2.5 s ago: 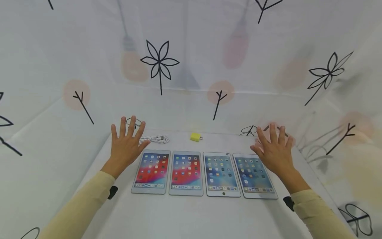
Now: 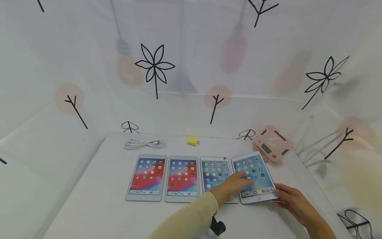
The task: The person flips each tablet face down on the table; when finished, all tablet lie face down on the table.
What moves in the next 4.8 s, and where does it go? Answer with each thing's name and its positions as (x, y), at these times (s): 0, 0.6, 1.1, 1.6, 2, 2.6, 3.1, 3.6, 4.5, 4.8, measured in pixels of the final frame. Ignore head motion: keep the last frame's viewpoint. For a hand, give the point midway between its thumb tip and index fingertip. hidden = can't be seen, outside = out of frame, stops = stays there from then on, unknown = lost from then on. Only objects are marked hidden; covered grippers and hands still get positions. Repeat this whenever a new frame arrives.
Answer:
gold tablet with blue wallpaper: (254, 177) (253, 171) (248, 170) (255, 176) (256, 180) stops
left hand: (258, 181) (260, 169) (252, 168) (250, 172) (251, 181) (250, 184) (252, 183) (233, 179) (216, 173) (216, 174)
right hand: (276, 189) (268, 183) (261, 186) (276, 196) (278, 197) (278, 197) (277, 199) (277, 191) (242, 181) (241, 181)

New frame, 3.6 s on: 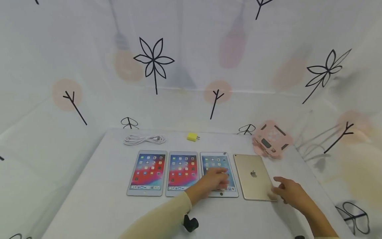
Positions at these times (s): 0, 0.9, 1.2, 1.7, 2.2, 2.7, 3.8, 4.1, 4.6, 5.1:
gold tablet with blue wallpaper and dark home button: (218, 174) (218, 174) (219, 174) (217, 170) (211, 168) (215, 163) (221, 166) (220, 171) (220, 174) (220, 175)
left hand: (233, 174) (216, 169) (216, 169) (219, 166) (222, 164) (223, 159) (215, 165) (212, 170) stops
right hand: (276, 186) (242, 176) (242, 176) (237, 173) (224, 173) (222, 171) (240, 183) (241, 186) (241, 189) (241, 191)

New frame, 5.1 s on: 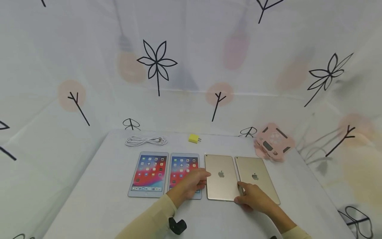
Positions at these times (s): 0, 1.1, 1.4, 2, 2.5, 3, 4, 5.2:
gold tablet with red wallpaper: (184, 175) (184, 175) (185, 175) (181, 171) (180, 163) (178, 162) (183, 172) (185, 174)
left hand: (214, 173) (176, 165) (178, 166) (184, 162) (186, 160) (177, 156) (174, 169) (175, 169)
right hand: (243, 193) (207, 171) (206, 171) (196, 166) (184, 169) (183, 177) (200, 184) (200, 184)

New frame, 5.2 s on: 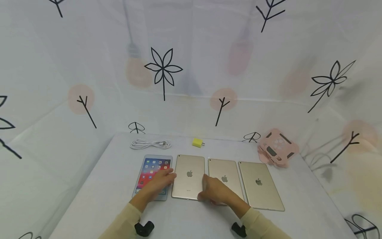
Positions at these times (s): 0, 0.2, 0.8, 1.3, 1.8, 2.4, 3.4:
gold tablet with red wallpaper: (153, 177) (153, 177) (153, 176) (152, 173) (149, 166) (150, 165) (154, 172)
left hand: (179, 172) (166, 166) (149, 167) (152, 168) (156, 161) (146, 158) (143, 169)
right hand: (204, 187) (193, 175) (173, 175) (171, 173) (156, 173) (161, 177) (168, 188)

